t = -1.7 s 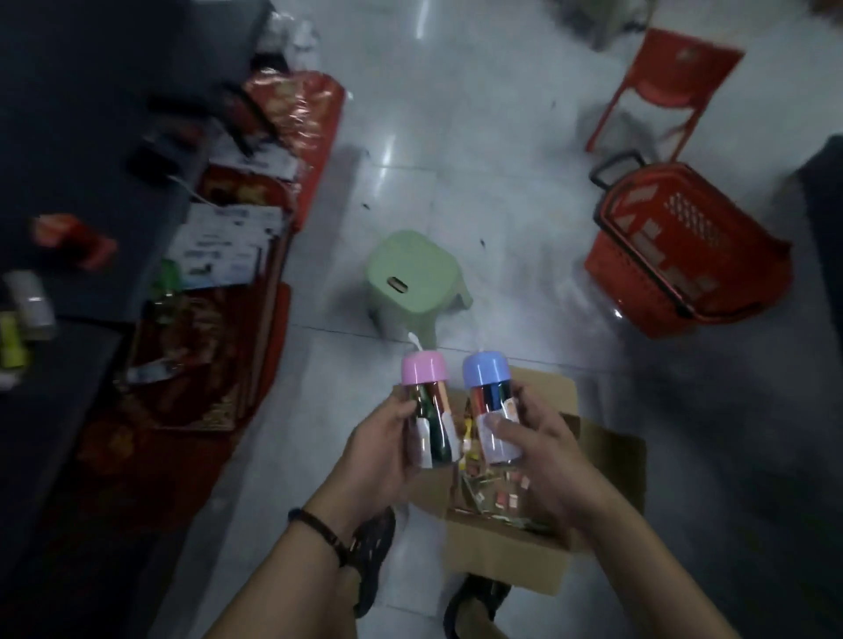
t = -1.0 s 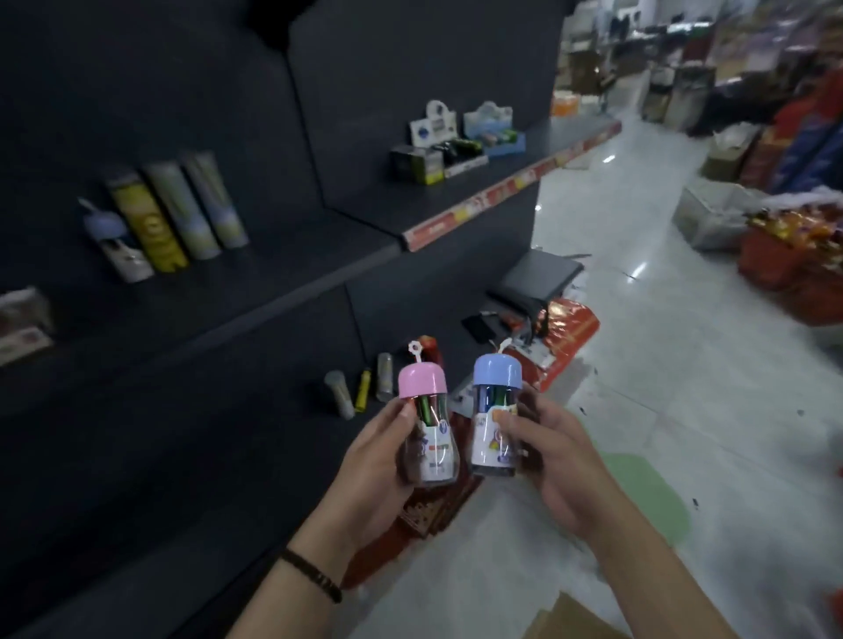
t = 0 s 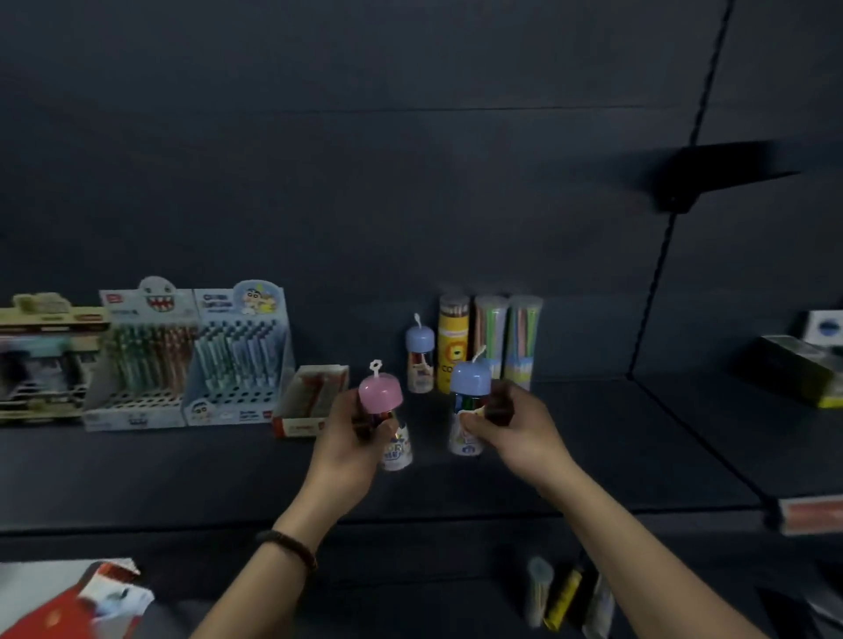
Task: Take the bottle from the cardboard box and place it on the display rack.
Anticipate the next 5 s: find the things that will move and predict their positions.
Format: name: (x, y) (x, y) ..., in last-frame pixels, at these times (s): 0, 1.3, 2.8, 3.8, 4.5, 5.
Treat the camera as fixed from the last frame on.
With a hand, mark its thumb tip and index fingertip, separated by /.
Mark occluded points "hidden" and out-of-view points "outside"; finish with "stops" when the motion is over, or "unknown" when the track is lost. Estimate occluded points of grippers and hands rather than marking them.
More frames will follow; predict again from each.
pink-capped pen bottle: (386, 420) (390, 361) hidden hidden hidden hidden
blue-capped pen bottle: (468, 407) (425, 380) hidden hidden hidden hidden
left hand: (390, 425)/(380, 397) (378, 370)/(373, 349) unknown
right hand: (463, 416)/(474, 393) (420, 387)/(433, 366) unknown

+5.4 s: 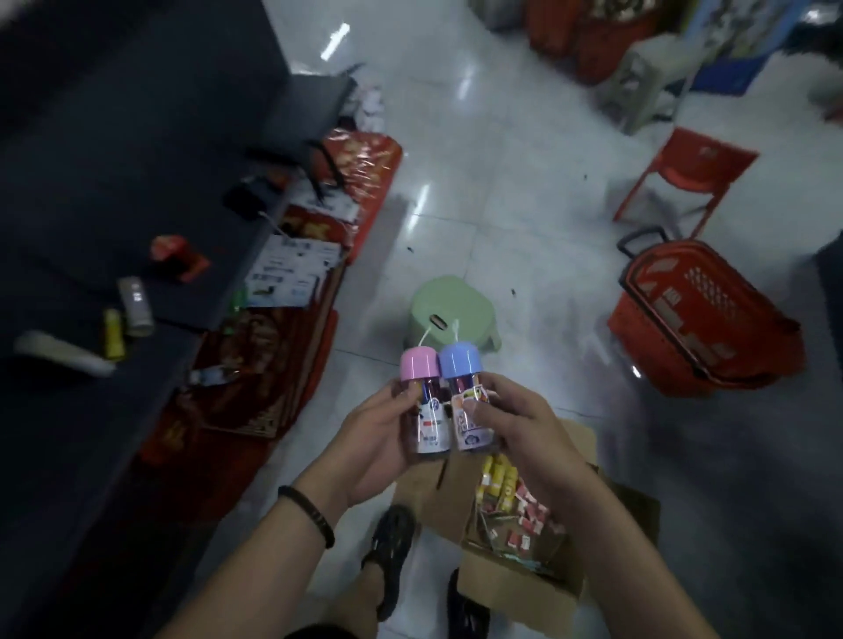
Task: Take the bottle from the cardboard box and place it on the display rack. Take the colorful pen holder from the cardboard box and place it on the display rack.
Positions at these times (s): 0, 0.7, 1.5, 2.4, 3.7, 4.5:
pink-capped pen bottle: (425, 401) hidden hidden outside hidden hidden
blue-capped pen bottle: (468, 397) outside outside outside hidden hidden
left hand: (423, 391)/(435, 378) outside outside outside (230, 538)/(235, 527) (480, 487)/(488, 473)
right hand: (468, 405)/(459, 383) outside outside outside (368, 539)/(364, 531) (511, 503)/(518, 499)

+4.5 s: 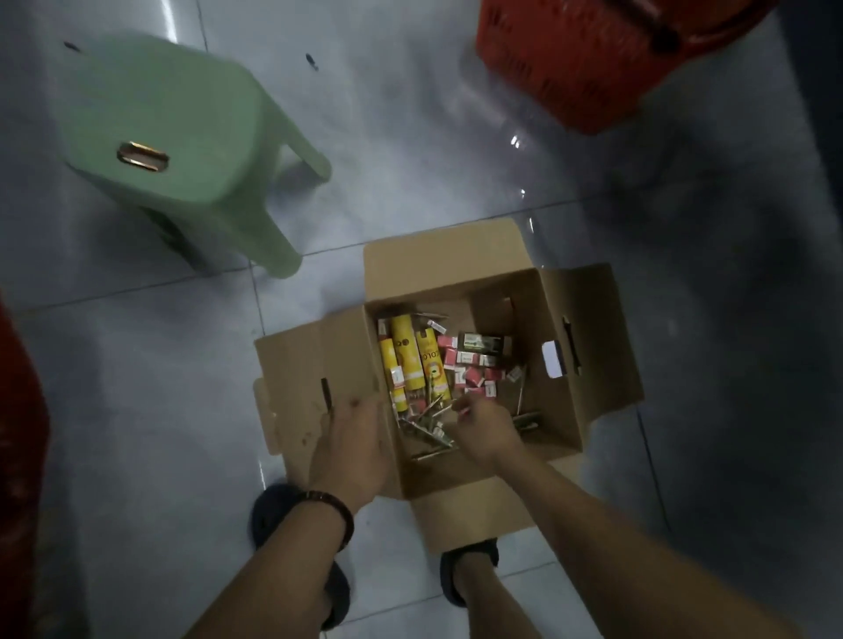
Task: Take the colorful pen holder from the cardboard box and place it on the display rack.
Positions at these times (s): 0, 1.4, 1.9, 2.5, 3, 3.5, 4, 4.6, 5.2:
medium yellow pencil tube: (433, 368) (395, 380) (361, 404) (354, 427) outside hidden hidden hidden hidden
slim yellow pencil tube: (393, 368) hidden (392, 378) (426, 388) hidden hidden hidden hidden hidden
left hand: (379, 443)/(386, 409) (403, 358)/(402, 361) (365, 390)/(365, 382) (363, 407)/(360, 401) outside unknown
right hand: (444, 427)/(452, 409) (435, 376)/(429, 386) (390, 372)/(386, 346) (448, 388)/(456, 378) outside unknown

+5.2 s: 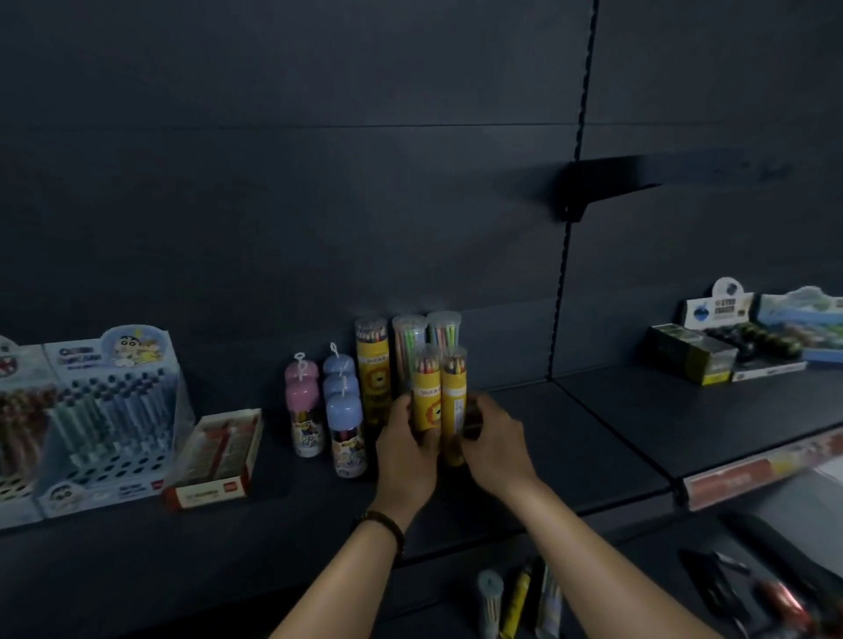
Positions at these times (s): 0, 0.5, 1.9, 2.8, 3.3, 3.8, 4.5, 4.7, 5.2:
wide yellow pencil tube: hidden hidden hidden hidden hidden outside (350, 373) (364, 357) (365, 378)
left hand: (431, 426)/(426, 393) (430, 485)/(418, 436) unknown
right hand: (460, 439)/(454, 409) (458, 453)/(485, 426) unknown

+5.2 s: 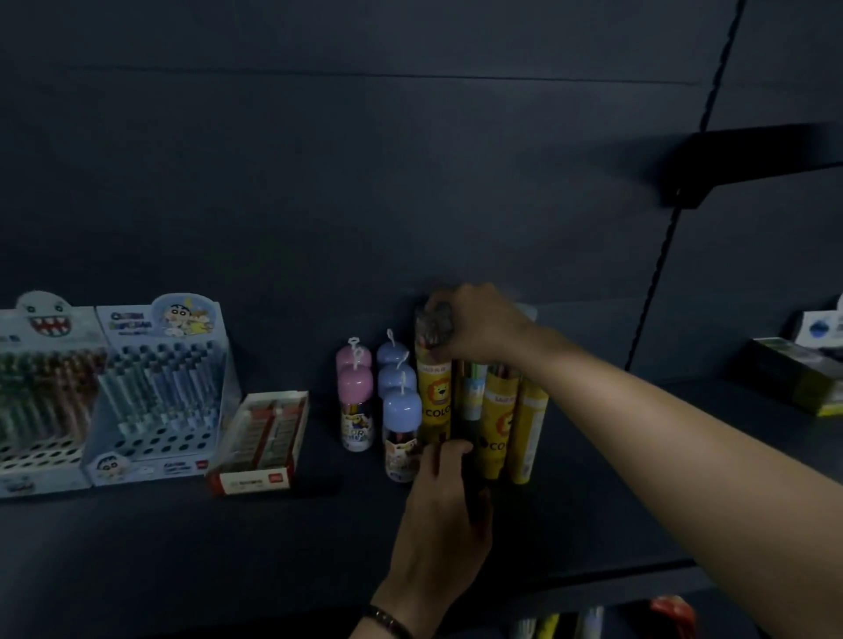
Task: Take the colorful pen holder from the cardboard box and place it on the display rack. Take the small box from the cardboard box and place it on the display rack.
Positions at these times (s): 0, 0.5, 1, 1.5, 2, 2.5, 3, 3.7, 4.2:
medium yellow pencil tube: (498, 419) (497, 416) (441, 405) (433, 397) (433, 397) (433, 397) (433, 397) hidden hidden
slim yellow pencil tube: (527, 426) (527, 426) (527, 426) (527, 417) (468, 429) (441, 414) (445, 426) stops
left hand: (484, 488)/(476, 438) (488, 490)/(479, 439) (479, 493)/(459, 428) (472, 496)/(475, 471) (428, 480)/(431, 470) (406, 485)/(414, 461) (455, 547)/(464, 535) unknown
right hand: (429, 358)/(431, 315) (490, 390)/(502, 367) (425, 380)/(452, 352) (523, 420)/(545, 390) (435, 469)/(459, 451) (430, 474)/(439, 445) (534, 602)/(544, 598) unknown

